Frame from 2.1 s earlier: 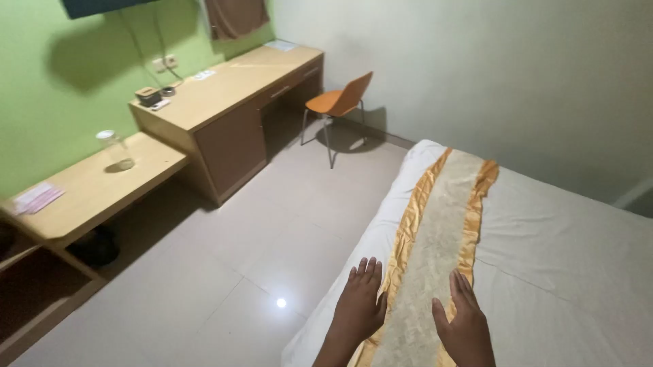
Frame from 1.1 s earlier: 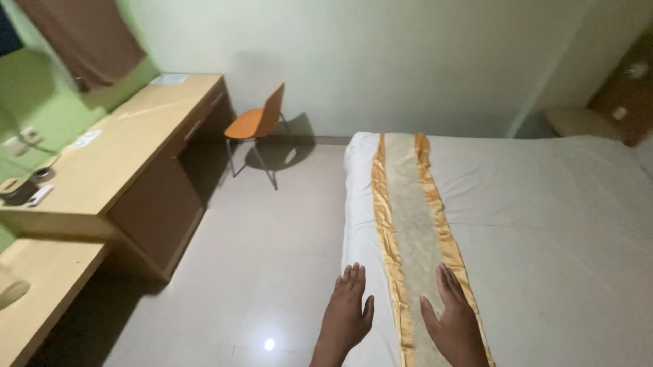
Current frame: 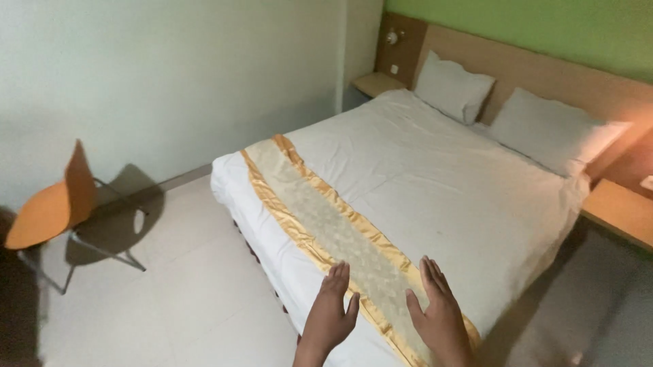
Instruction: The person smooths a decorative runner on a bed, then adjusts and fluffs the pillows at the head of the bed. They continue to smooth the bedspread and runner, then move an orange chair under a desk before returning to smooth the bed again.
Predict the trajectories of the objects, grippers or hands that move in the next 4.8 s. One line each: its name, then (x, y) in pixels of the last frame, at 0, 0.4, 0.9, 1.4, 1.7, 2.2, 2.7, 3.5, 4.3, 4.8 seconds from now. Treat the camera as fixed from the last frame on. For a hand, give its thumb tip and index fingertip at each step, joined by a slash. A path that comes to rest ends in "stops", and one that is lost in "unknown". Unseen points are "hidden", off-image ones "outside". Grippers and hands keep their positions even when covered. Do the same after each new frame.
left hand: (355, 294)/(343, 265) (309, 273)/(310, 246) (281, 263)/(283, 236) (260, 232)/(266, 210) (231, 207)/(238, 189) (207, 179)/(211, 162) (191, 160)/(198, 146) (172, 118)/(176, 107) (192, 91)/(198, 83) (212, 81)/(218, 73)
right hand: (408, 291)/(425, 257) (357, 285)/(384, 257) (324, 267)/(350, 244) (290, 236)/(313, 217) (257, 216)/(274, 198) (241, 180)/(259, 162) (226, 165)/(241, 152) (207, 124)/(220, 110) (204, 90)/(216, 81) (226, 83)/(236, 74)

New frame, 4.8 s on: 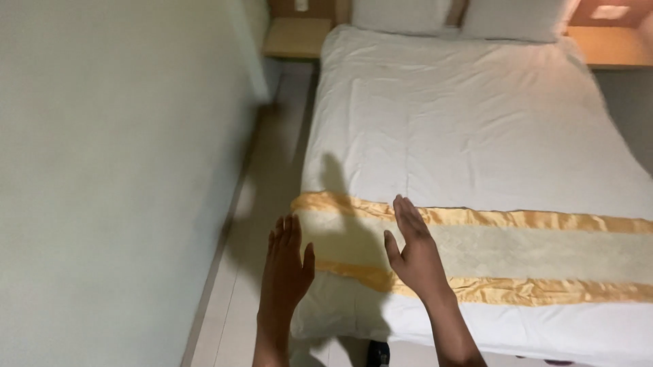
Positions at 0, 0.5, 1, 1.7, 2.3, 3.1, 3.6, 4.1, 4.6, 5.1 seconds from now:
left hand: (309, 244)/(293, 217) (299, 213)/(297, 185) (293, 198)/(295, 171) (289, 167)/(293, 143) (269, 151)/(279, 130) (268, 159)/(278, 139) (275, 167)/(286, 144) stops
right hand: (388, 233)/(395, 198) (365, 247)/(386, 220) (366, 229)/(390, 205) (358, 193)/(382, 168) (299, 181)/(322, 162) (302, 190)/(326, 171) (309, 200)/(335, 182) (309, 200)/(335, 181) (311, 199)/(336, 181) (316, 200)/(341, 182)

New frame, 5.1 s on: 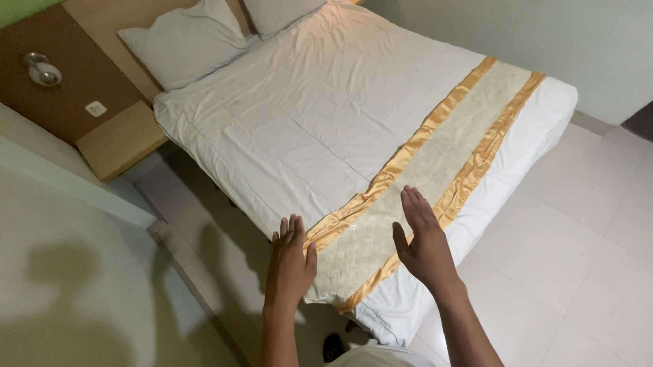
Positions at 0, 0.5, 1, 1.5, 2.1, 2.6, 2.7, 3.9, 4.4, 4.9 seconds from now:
cream bed runner with gold trim: (451, 155) (451, 155) (451, 155) (451, 155) (451, 155) (451, 155) (451, 155) (425, 215) (435, 207) (420, 205)
left hand: (313, 242)/(297, 217) (312, 236)/(293, 210) (319, 229)/(302, 204) (283, 220)/(268, 199) (254, 218)/(244, 204) (289, 225)/(278, 214) (296, 226)/(284, 216) (300, 246)/(296, 245) (348, 275)/(332, 265) (364, 299)/(351, 286)
right hand: (394, 224)/(401, 190) (397, 222)/(403, 188) (403, 216)/(408, 183) (356, 202)/(358, 172) (314, 199)/(315, 177) (321, 208)/(320, 192) (323, 214)/(321, 198) (316, 242)/(311, 231) (344, 257)/(341, 245) (359, 278)/(353, 264)

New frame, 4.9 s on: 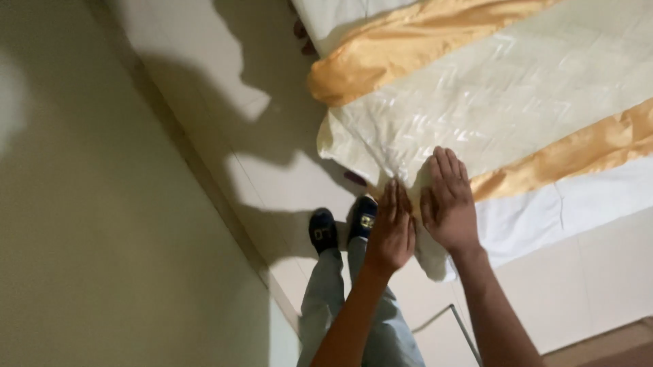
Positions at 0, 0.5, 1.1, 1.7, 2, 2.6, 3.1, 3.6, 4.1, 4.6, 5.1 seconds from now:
cream bed runner with gold trim: (551, 71) (511, 96) (548, 84) (526, 83) (530, 80) (533, 97) (519, 80) (584, 51) outside stops
left hand: (412, 218)/(401, 189) (391, 241)/(380, 216) (389, 242)/(384, 212) (401, 231)/(396, 194) (389, 223)/(395, 188) (420, 240)/(396, 191) (400, 195)/(370, 167) (385, 210)/(365, 184) (360, 361)/(337, 316) outside unknown
right hand: (429, 185)/(434, 153) (414, 236)/(407, 201) (451, 224)/(453, 189) (441, 223)/(430, 190) (443, 214)/(429, 177) (444, 225)/(441, 174) (398, 180)/(411, 138) (401, 214)/(422, 168) outside/(532, 332) unknown

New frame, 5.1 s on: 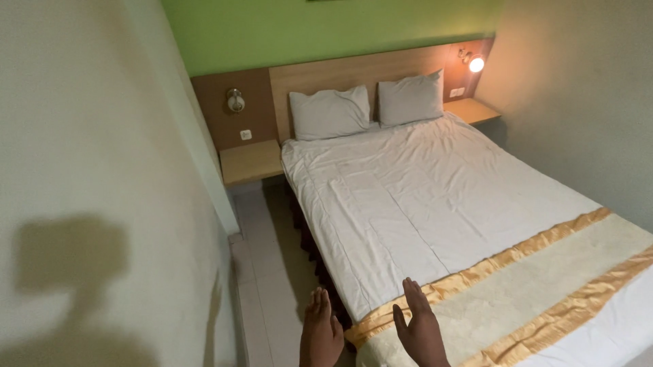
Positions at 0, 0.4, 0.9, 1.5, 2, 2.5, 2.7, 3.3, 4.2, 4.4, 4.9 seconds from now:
left hand: (333, 316)/(321, 291) (304, 253)/(295, 237) (285, 199)/(279, 186) (280, 151)/(278, 140) (292, 120)/(290, 109) (322, 108)/(325, 100) (328, 104)/(333, 96) (339, 106)/(346, 99) (323, 98)/(327, 90) (327, 98)/(332, 91) (333, 101)/(339, 94)
right hand: (394, 308)/(404, 282) (353, 237)/(360, 215) (321, 179)/(326, 161) (298, 138)/(304, 124) (310, 109)/(314, 96) (332, 104)/(342, 95) (336, 102)/(347, 94) (347, 102)/(360, 94) (332, 90)/(343, 82) (333, 92)/(345, 84) (338, 94)/(349, 86)

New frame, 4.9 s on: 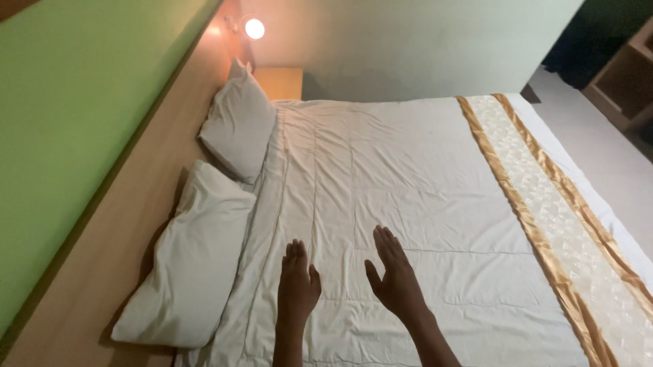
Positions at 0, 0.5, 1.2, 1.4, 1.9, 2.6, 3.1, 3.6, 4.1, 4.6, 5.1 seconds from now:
left hand: (311, 265)/(299, 242) (338, 260)/(327, 236) (451, 274)/(446, 247) (492, 296)/(491, 267) (547, 365)/(557, 334) (513, 357)/(504, 322) (478, 349)/(465, 315) (483, 342)/(472, 307) (467, 339)/(456, 306) (460, 340)/(448, 307) (461, 337)/(451, 304)
right hand: (367, 261)/(376, 229) (400, 257)/(411, 226) (528, 292)/(552, 268) (575, 331)/(612, 312) outside outside/(631, 351) (564, 364)/(580, 330) (560, 362)/(579, 327) (551, 357)/(567, 321) stops

